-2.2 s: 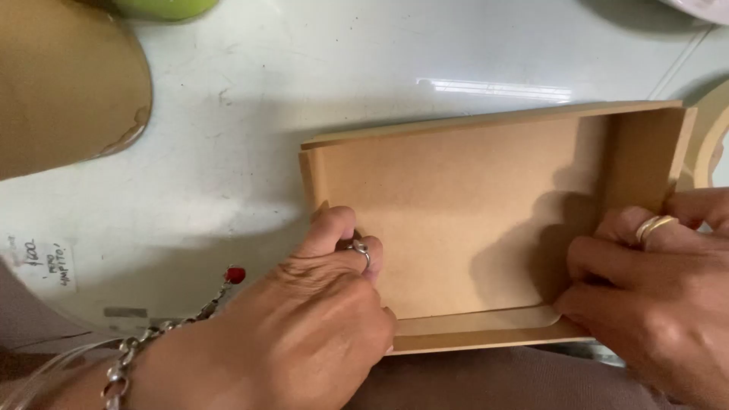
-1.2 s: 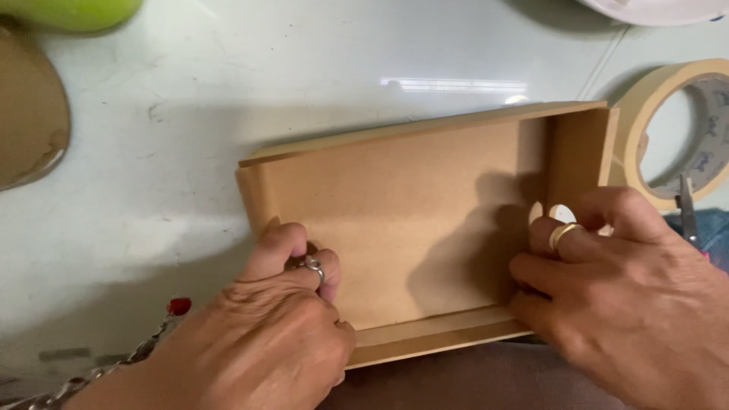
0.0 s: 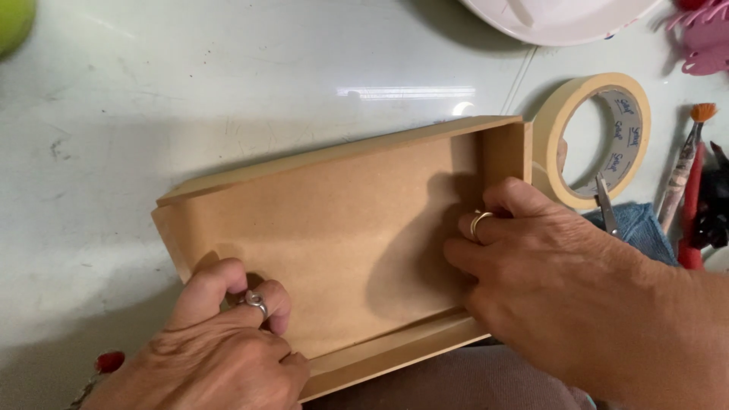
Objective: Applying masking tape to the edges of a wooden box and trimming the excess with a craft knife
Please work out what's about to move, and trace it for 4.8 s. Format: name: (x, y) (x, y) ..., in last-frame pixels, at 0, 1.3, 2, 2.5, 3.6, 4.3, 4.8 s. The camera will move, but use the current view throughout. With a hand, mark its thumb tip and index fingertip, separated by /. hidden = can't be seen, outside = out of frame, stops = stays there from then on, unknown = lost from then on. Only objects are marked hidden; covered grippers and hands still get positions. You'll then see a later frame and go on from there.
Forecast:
wooden box: (351, 253) (351, 267) (369, 286) (367, 292) (376, 394) outside outside
left hand: (249, 282)/(220, 293) (234, 304)/(237, 310) (196, 357)/(103, 270) outside outside outside unknown
right hand: (495, 300)/(516, 305) (495, 384)/(532, 355) (477, 333)/(473, 325) (495, 342)/(478, 316) (444, 388)/(450, 379) (494, 332)/(497, 300) (497, 354)/(470, 312)

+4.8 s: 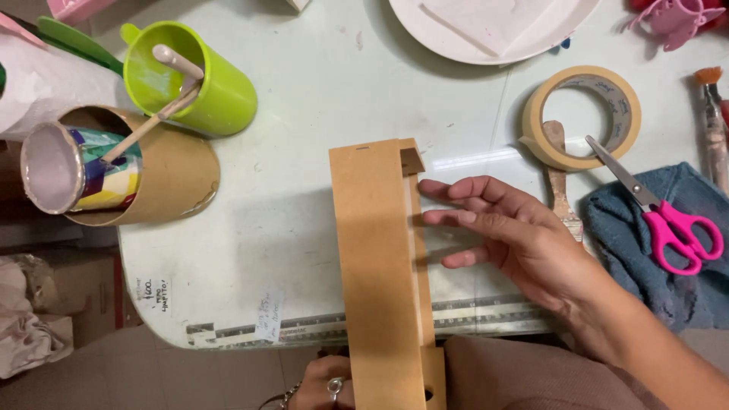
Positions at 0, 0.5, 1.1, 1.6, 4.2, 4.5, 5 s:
wooden box: (382, 279) (400, 268) (439, 222) (371, 175) (378, 234) (374, 230) (372, 221)
silver craft knife: hidden hidden hidden hidden (558, 250) (507, 231) (494, 226)
right hand: (462, 217)/(445, 197) (451, 226)/(431, 198) (517, 246)/(506, 221) outside (647, 245)/(620, 248) (538, 231)/(519, 223) (522, 232)/(508, 224)

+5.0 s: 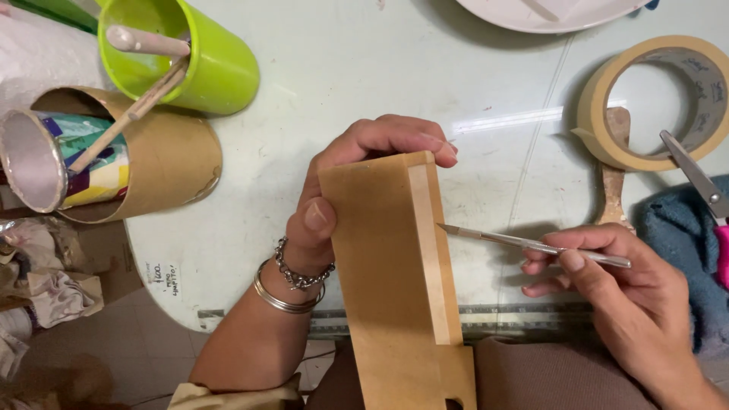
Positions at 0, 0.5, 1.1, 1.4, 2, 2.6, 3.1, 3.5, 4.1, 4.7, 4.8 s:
wooden box: (393, 287) (388, 282) (384, 277) (384, 280) (383, 277) (382, 280) (376, 274) stops
silver craft knife: (533, 245) (520, 228) (517, 232) (514, 207) (509, 196) (507, 191) (542, 193) (527, 191) (510, 183) (501, 152) (475, 159)
flat wooden paintbrush with orange bristles: (613, 196) (613, 190) (610, 187) (611, 180) (614, 175) (614, 174) stops
left hand: (324, 206)/(423, 152) (321, 200)/(423, 150) (316, 204)/(423, 150) (317, 204)/(424, 150) (318, 202)/(426, 148) (319, 202)/(426, 148) (311, 198)/(423, 149) stops
right hand: (569, 257)/(551, 243) (551, 234)/(526, 227) (552, 244)/(528, 236) (548, 218)/(526, 211) (545, 207)/(523, 197) (539, 198)/(516, 189) (578, 198)/(567, 196) (562, 199)/(552, 196) (543, 184)/(530, 181) (550, 219)/(530, 203) (524, 215)/(509, 202)

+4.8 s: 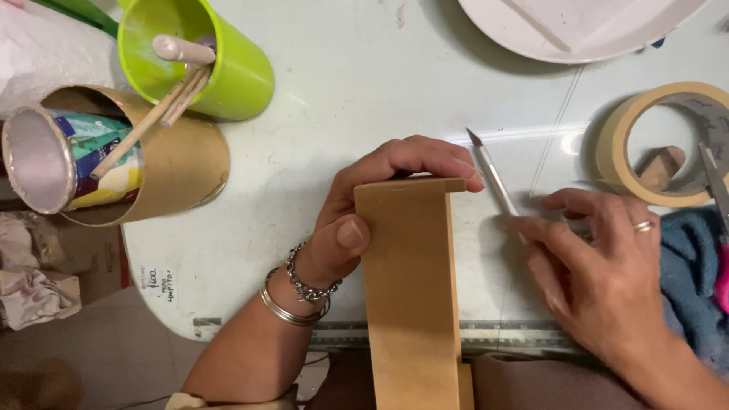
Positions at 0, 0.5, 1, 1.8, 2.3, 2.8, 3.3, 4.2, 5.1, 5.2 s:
wooden box: (411, 298) (426, 310) (428, 301) (420, 299) (416, 293) (416, 291) (420, 288) (422, 286) (424, 280) (424, 280)
silver craft knife: (497, 182) (484, 180) (484, 180) (513, 189) (510, 269) (495, 258) (496, 240) (509, 226) (496, 208) (496, 208)
left hand: (359, 225)/(459, 171) (372, 228)/(464, 177) (373, 222)/(466, 175) (365, 224)/(462, 174) (362, 220)/(458, 173) (365, 216)/(461, 174) (366, 219)/(462, 174) (368, 218)/(465, 173) stops
right hand: (534, 236)/(520, 222) (453, 195)/(469, 194) (453, 196)/(462, 196) (504, 213)/(534, 193) (523, 288)/(520, 263) (500, 274)/(498, 257) (487, 248)/(485, 242) (508, 239)/(504, 227) (497, 223)/(475, 200) (496, 224)/(475, 198)

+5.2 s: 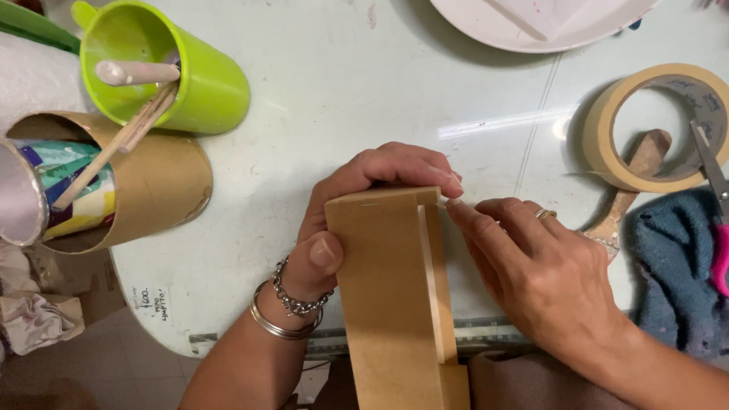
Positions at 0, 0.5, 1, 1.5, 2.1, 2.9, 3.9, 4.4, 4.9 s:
wooden box: (394, 303) (395, 302) (393, 300) (394, 299) (400, 299) (395, 292) stops
silver craft knife: (473, 215) (470, 214) (470, 214) (468, 216) (467, 217) (465, 222) (463, 228) (462, 234) (463, 241)
right hand: (481, 226)/(458, 201) (476, 226)/(455, 201) (477, 226)/(456, 202) (477, 228)/(458, 207) (474, 232)/(456, 206) (477, 235)/(459, 212) (486, 241)/(462, 223) (484, 246)/(459, 227) (483, 249)/(461, 232)

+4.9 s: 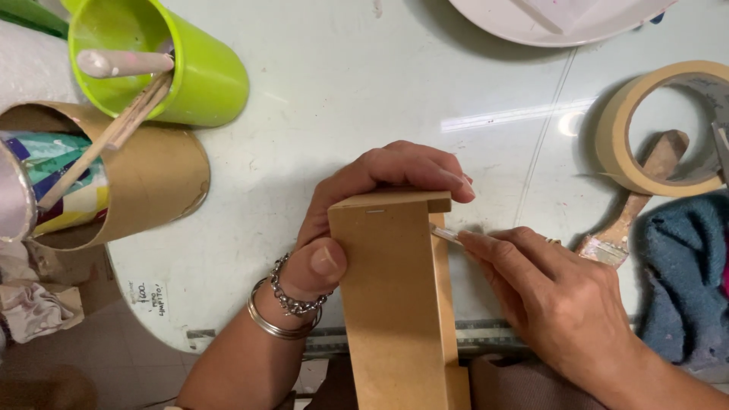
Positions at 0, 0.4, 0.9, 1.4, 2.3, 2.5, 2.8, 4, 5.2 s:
silver craft knife: (469, 244) (470, 246) (486, 278) (489, 279) (481, 284) (481, 284) (478, 298) (513, 287) (513, 282)
right hand: (491, 253)/(467, 235) (492, 255)/(469, 237) (504, 291)/(491, 274) (505, 285)/(495, 273) (492, 296)/(478, 280) (496, 298)/(479, 279) (501, 316)/(475, 289) (507, 290)/(487, 277) (501, 285)/(481, 266)

